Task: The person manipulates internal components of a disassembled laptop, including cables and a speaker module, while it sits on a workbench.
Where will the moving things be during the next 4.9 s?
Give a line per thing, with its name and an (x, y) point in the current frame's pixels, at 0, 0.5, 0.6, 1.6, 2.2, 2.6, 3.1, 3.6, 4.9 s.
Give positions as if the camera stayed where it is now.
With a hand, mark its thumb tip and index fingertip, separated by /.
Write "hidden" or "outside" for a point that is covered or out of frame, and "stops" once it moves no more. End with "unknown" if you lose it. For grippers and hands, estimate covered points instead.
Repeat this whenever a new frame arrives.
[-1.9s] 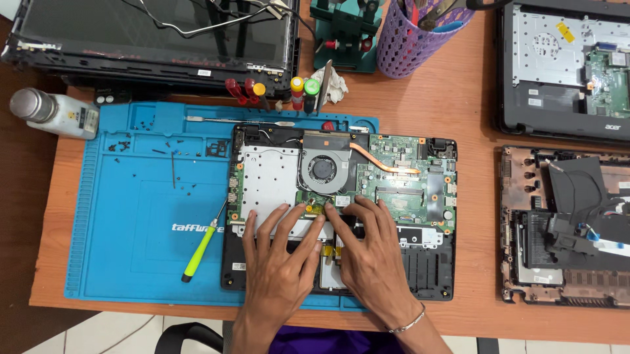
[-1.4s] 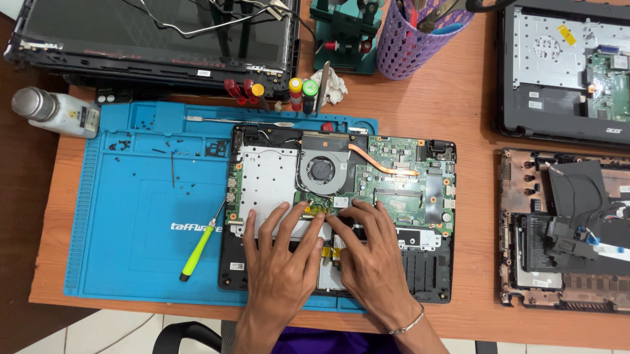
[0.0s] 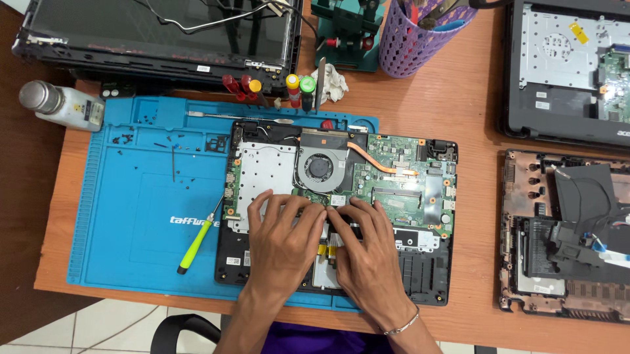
left hand: (321, 214)/(320, 207) (320, 208)/(314, 199) (318, 208)/(312, 199) (311, 210)/(307, 199) (312, 215)/(313, 200) (314, 216)/(318, 204) (318, 215)/(318, 203) (324, 215)/(317, 208) (296, 222)/(303, 201)

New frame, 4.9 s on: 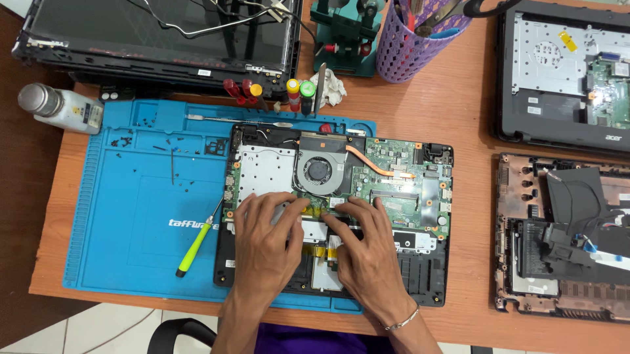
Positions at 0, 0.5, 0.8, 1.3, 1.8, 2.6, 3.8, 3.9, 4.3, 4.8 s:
left hand: (297, 222)/(303, 201) (296, 232)/(307, 211) (298, 234)/(307, 212) (313, 222)/(308, 205) (313, 216)/(306, 206) (313, 221)/(308, 212) (312, 217)/(306, 212) (312, 216)/(306, 211) (305, 212)/(301, 208) (307, 212)/(301, 208)

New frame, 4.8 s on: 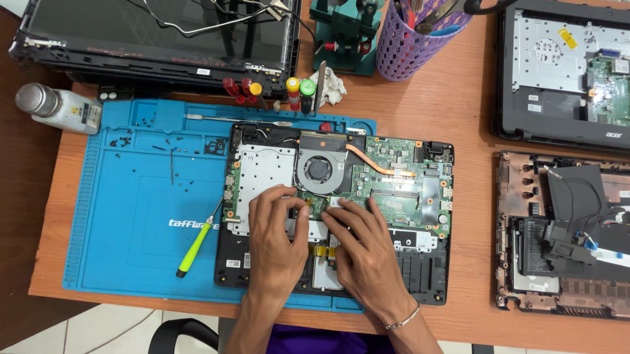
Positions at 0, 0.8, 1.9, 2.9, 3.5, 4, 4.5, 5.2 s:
left hand: (306, 210)/(300, 206) (298, 231)/(308, 213) (306, 237)/(318, 207) (292, 239)/(307, 208) (296, 242)/(309, 213) (294, 240)/(308, 212) (297, 242)/(306, 211) (309, 245)/(318, 211)

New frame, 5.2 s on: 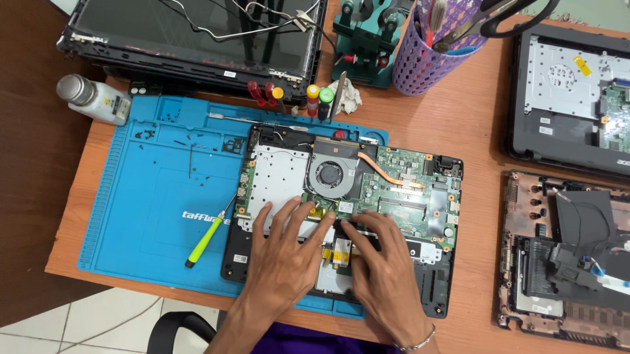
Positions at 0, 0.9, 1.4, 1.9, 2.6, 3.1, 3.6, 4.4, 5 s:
open laptop chassis with motherboard and copper heat pipe: (345, 219) (347, 221) (351, 215) (359, 219) (368, 209) (385, 209) stops
slim black speaker module: (576, 275) (576, 275) (576, 275) (576, 275) (576, 275) (576, 275) (576, 275) (586, 272) (570, 261)
white ribbon cable with blue ends: (615, 284) (615, 284) (615, 284) (615, 284) (615, 284) (615, 284) (615, 284) (606, 281) (595, 279)
left hand: (318, 249)/(330, 215) (248, 224)/(244, 200) (260, 220)/(245, 191) (264, 225)/(246, 196) (274, 216)/(262, 193) (312, 210)/(310, 203) (461, 240)/(456, 238) (578, 281)/(580, 261) (561, 260)/(567, 251)
right hand: (360, 255)/(345, 223) (452, 249)/(467, 217) (456, 251)/(464, 218) (464, 254)/(474, 223) (483, 248)/(492, 219) (491, 257)/(499, 233) (577, 296)/(593, 287) (621, 290)/(626, 286) (618, 291)/(629, 282)

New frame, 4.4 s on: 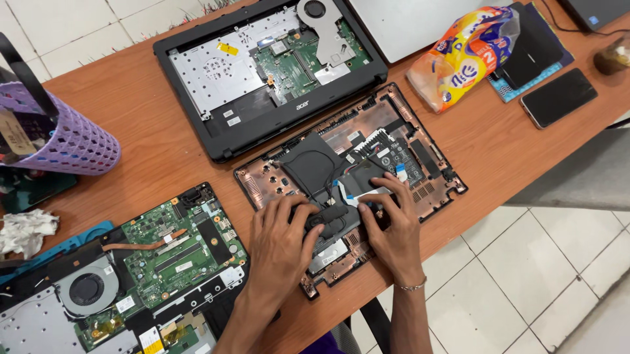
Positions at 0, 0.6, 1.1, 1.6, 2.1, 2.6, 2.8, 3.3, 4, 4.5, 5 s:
slim black speaker module: (325, 215) (310, 216) (306, 213) (305, 227) (291, 226) (254, 222) (249, 227) (234, 240) (202, 260) (163, 308) (167, 318)
wide black speaker module: (333, 227) (333, 227) (333, 227) (333, 227) (333, 227) (333, 227) (333, 227) (313, 223) (299, 233) (240, 262) (215, 270)
white ribbon cable with blue ends: (367, 196) (362, 198) (365, 198) (360, 200) (368, 196) (366, 196) (366, 195) (388, 187) stops
left hand: (321, 228)/(313, 211) (301, 222)/(299, 212) (297, 220)/(299, 205) (296, 229)/(303, 219) (281, 229)/(287, 218) (247, 224)/(250, 217) (243, 231)/(246, 220) (228, 246)/(227, 231) (181, 270)/(186, 253) (135, 303)/(142, 282) (147, 302)/(150, 286)
right hand: (361, 204)/(361, 199) (361, 206)/(360, 196) (359, 181)/(367, 151) (345, 158)/(346, 153) (366, 137)/(366, 140) (354, 144)/(357, 139) (352, 147)/(354, 141) (311, 221)/(334, 209) (293, 244)/(304, 216) (254, 269)/(241, 244) (231, 275)/(217, 249)

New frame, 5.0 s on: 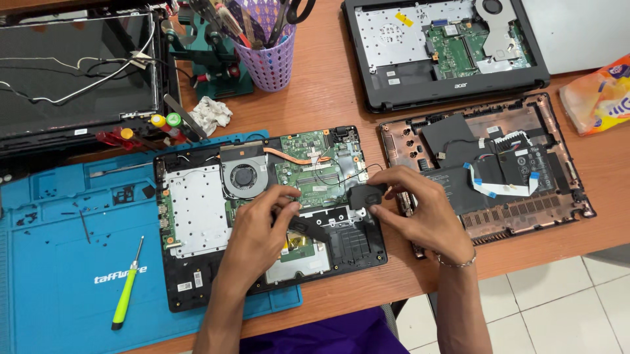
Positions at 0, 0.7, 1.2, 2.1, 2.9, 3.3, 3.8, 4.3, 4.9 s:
slim black speaker module: (304, 227) (304, 220) (307, 221) (320, 227) (373, 222) (383, 226) (382, 226) (381, 232) (382, 232)
wide black speaker module: (366, 197) (355, 190) (322, 201) (234, 205) (169, 207) (207, 214) (214, 219) stops
left hand: (296, 206)/(296, 195) (295, 198)/(295, 183) (326, 224)/(319, 196) (246, 220)/(229, 191) (182, 218)/(158, 195) (216, 226)/(198, 204) (223, 231)/(205, 210) (225, 232)/(207, 212) (226, 236)/(208, 218)
right hand: (372, 208)/(371, 180) (359, 198)/(353, 179) (337, 218)/(333, 212) (327, 241)/(341, 225) (388, 211)/(387, 196) (387, 223)/(385, 198) (387, 224)/(386, 196) (385, 232)/(383, 204) (386, 236)/(385, 206)

